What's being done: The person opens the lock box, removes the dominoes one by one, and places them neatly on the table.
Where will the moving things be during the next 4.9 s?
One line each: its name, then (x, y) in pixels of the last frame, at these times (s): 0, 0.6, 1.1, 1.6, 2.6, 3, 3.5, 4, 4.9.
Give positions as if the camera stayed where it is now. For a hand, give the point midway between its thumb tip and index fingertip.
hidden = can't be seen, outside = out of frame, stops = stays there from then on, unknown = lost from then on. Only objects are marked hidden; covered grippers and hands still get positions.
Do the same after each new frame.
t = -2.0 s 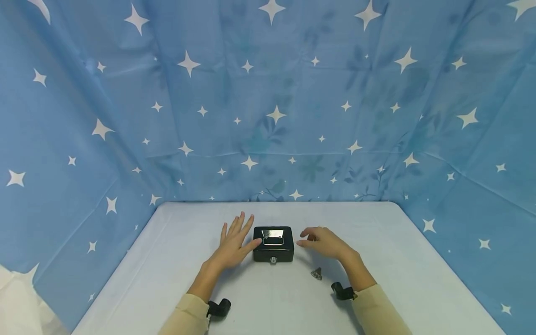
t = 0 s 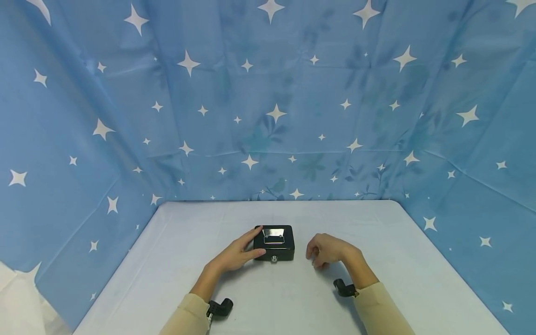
small silver keys on a ring: hidden (315, 259) (308, 250) (300, 242) (281, 250) (277, 255) (275, 258) stops
right hand: (317, 266) (319, 261) (314, 253) (303, 241) (283, 251) (282, 256) (280, 261) (279, 264) (279, 267)

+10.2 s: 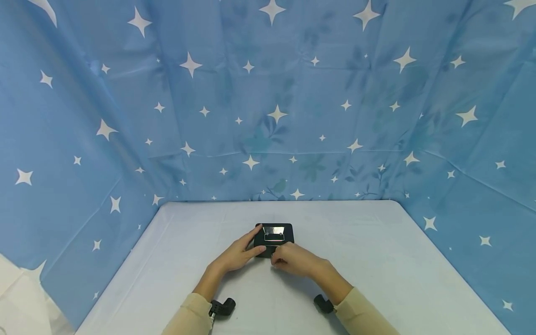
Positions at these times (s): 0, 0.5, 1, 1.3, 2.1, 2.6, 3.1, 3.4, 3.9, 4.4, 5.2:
right hand: (276, 268) (276, 266) (276, 265) (277, 264) (277, 263) (280, 266) (280, 266) (278, 258) (282, 249) (287, 249) (288, 249)

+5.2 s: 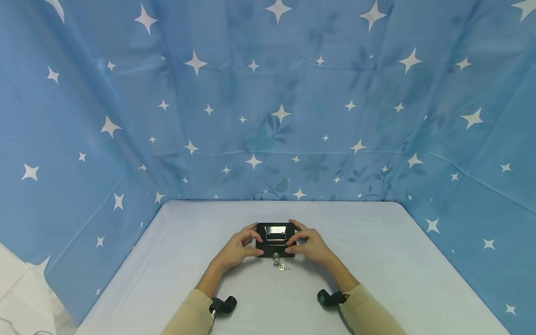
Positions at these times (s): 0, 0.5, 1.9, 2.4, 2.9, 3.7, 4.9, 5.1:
black lock box lid: (276, 234) (276, 233) (273, 230) (273, 228) (272, 226) (272, 221) (273, 214) (272, 214)
left hand: (266, 249) (265, 249) (262, 242) (263, 239) (262, 235) (261, 222) (261, 207) (261, 207)
right hand: (291, 249) (291, 247) (288, 240) (288, 236) (287, 232) (288, 222) (290, 207) (290, 206)

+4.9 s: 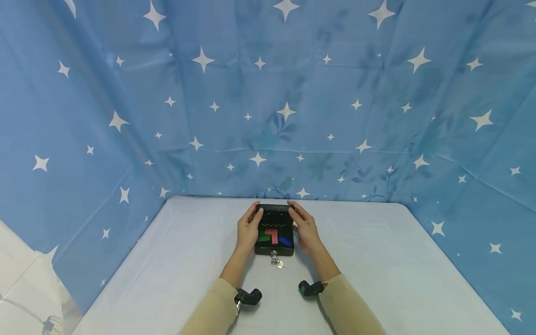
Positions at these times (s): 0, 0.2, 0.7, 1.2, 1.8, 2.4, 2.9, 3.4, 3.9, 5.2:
left hand: (265, 205) (265, 205) (264, 202) (263, 201) (261, 200) (262, 199) (261, 199) (258, 201) (255, 211) (264, 231)
right hand: (293, 205) (293, 204) (296, 202) (295, 202) (296, 202) (296, 201) (296, 200) (297, 201) (301, 202) (284, 224)

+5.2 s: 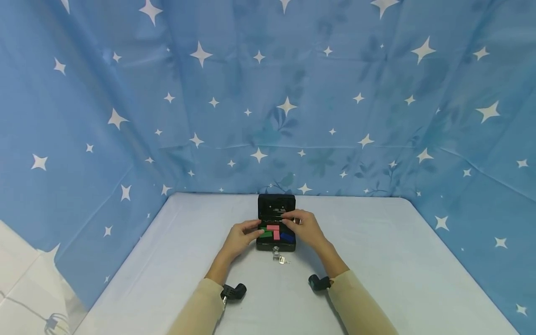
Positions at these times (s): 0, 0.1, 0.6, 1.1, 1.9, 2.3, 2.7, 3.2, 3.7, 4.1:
right hand: (286, 220) (285, 222) (284, 234) (285, 240) (285, 240) (287, 239) (287, 240) (286, 239) (284, 235) (286, 231)

